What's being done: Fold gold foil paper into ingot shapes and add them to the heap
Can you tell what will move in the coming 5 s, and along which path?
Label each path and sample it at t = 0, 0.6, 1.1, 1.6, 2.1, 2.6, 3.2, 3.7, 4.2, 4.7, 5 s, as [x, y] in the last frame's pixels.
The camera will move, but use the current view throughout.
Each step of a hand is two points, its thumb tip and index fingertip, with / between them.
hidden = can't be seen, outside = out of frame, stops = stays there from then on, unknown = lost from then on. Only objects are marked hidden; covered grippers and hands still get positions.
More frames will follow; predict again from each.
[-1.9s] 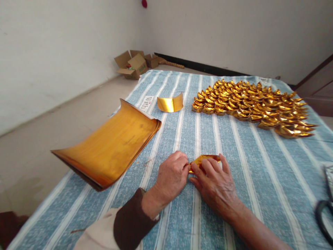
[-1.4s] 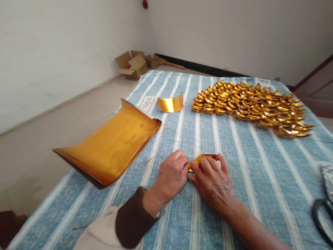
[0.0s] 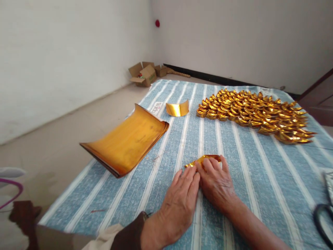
left hand: [191, 193]/[201, 177] [197, 194]/[200, 174] [198, 194]/[199, 173] [199, 194]/[198, 170] [201, 192]/[199, 172] [202, 193]/[198, 171] [202, 193]/[199, 172] [202, 193]/[199, 173] [200, 192]/[199, 173] [194, 175]/[199, 173] [195, 166]/[197, 169]
right hand: [199, 171]/[196, 166] [198, 173]/[196, 164] [197, 173]/[195, 164] [196, 173]/[195, 164] [196, 178]/[195, 166] [196, 181]/[196, 167] [201, 183]/[201, 170] [211, 177]/[210, 169] [215, 162]/[211, 164] [215, 160]/[212, 159] [214, 161]/[210, 158]

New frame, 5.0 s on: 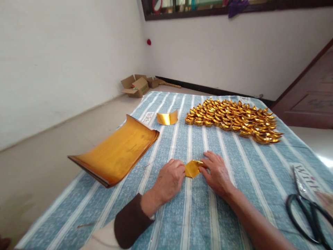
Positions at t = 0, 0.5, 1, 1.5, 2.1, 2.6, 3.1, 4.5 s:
small folded gold foil sheet: [193, 168] [193, 174] stops
left hand: [184, 172]/[187, 175] [188, 171]/[186, 177] [188, 179]/[188, 180] [186, 172]/[186, 179] [186, 173]/[186, 177] [187, 174]/[186, 180] stops
right hand: [202, 166]/[199, 163] [204, 175]/[200, 181] [198, 177]/[194, 178] [197, 175]/[194, 172] [196, 175]/[194, 170] stops

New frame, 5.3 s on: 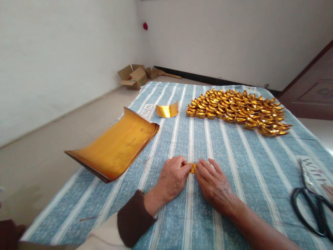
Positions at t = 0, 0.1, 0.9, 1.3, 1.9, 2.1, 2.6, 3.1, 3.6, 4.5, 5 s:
left hand: [190, 168]/[191, 169] [190, 168]/[191, 170] [186, 177]/[189, 173] [185, 181]/[189, 174] [183, 182]/[189, 175] [183, 181]/[190, 174] [183, 181]/[190, 174] [183, 181]/[189, 175] [183, 181]/[189, 173] [184, 174]/[194, 170] [189, 174]/[196, 171]
right hand: [200, 177]/[193, 170] [198, 178]/[193, 171] [194, 182]/[191, 173] [193, 182]/[190, 172] [193, 180]/[191, 171] stops

